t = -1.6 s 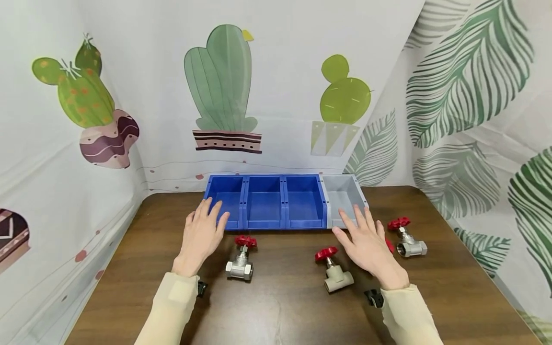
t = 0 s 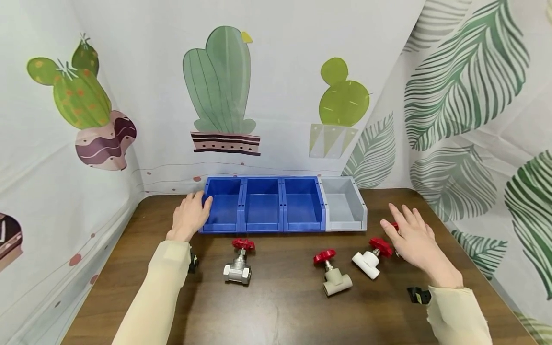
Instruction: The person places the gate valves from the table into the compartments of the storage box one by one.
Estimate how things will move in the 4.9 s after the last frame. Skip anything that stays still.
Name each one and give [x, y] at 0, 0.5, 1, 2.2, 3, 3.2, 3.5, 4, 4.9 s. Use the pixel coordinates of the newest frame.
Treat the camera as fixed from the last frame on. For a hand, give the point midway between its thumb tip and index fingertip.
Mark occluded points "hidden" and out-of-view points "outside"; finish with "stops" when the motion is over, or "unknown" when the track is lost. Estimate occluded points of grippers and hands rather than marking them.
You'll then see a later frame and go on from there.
silver metal gate valve with red handwheel: [405, 242] [405, 242] [405, 242] [405, 242] [405, 242] [405, 240] [402, 241] [402, 240] [405, 227]
right hand: [389, 212] [403, 212] [413, 213] [411, 236] [409, 241] [408, 241] [406, 241] [405, 240] [409, 226]

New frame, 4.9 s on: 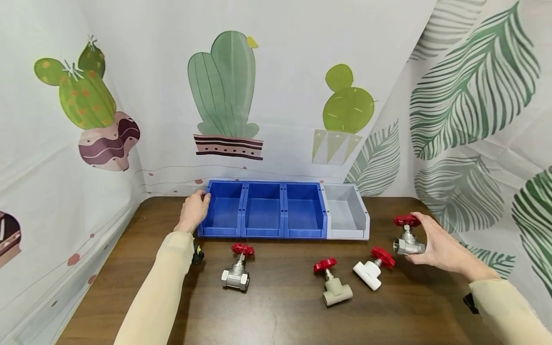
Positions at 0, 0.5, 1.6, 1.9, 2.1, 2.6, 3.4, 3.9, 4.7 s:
silver metal gate valve with red handwheel: [408, 238] [401, 229] [373, 214] [366, 212] [361, 210] [354, 206] [343, 205] [342, 206] [339, 211]
right hand: [412, 236] [405, 228] [377, 213] [369, 211] [365, 209] [357, 204] [346, 203] [345, 204] [344, 208]

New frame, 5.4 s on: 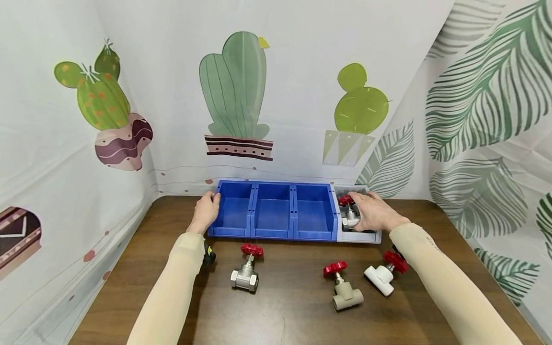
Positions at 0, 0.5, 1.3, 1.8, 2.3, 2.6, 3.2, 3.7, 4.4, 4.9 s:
right hand: [354, 211] [353, 213] [354, 212] [366, 210] [379, 214] [387, 222] [394, 240] [398, 251] [399, 267] [396, 271]

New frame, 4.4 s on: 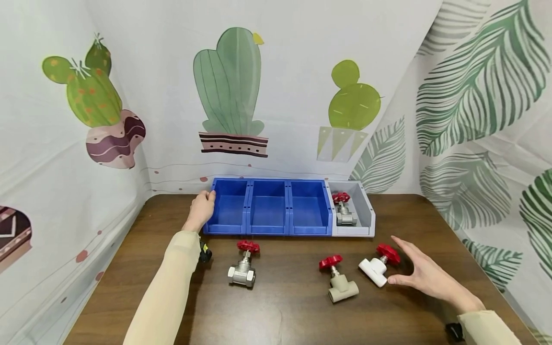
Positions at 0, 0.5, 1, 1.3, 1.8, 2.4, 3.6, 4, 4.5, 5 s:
white plastic gate valve with red handwheel: [378, 265] [378, 265] [376, 263] [375, 263] [373, 263] [376, 252] [353, 219] [338, 211] [326, 201] [315, 197]
right hand: [392, 259] [389, 262] [382, 262] [377, 262] [377, 262] [378, 251] [355, 218] [340, 208] [326, 199] [316, 194]

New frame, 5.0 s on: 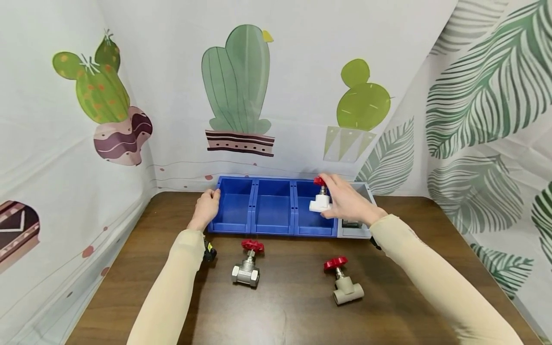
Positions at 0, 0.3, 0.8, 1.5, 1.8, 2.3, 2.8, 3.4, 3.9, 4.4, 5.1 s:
white plastic gate valve with red handwheel: [321, 197] [314, 202] [310, 206] [310, 207] [309, 208] [309, 210] [308, 211] [309, 211] stops
right hand: [322, 195] [315, 199] [311, 204] [311, 204] [310, 205] [309, 207] [309, 207] [310, 207] [314, 203] [337, 193] [375, 181]

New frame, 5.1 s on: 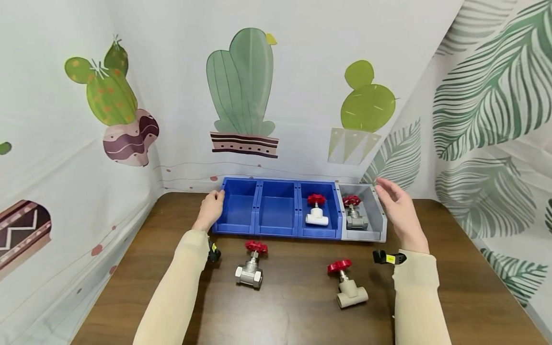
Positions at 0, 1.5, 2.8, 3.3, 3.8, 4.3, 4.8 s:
left hand: [224, 196] [224, 196] [223, 192] [222, 190] [255, 197] [301, 222] [333, 244]
right hand: [379, 183] [381, 200] stops

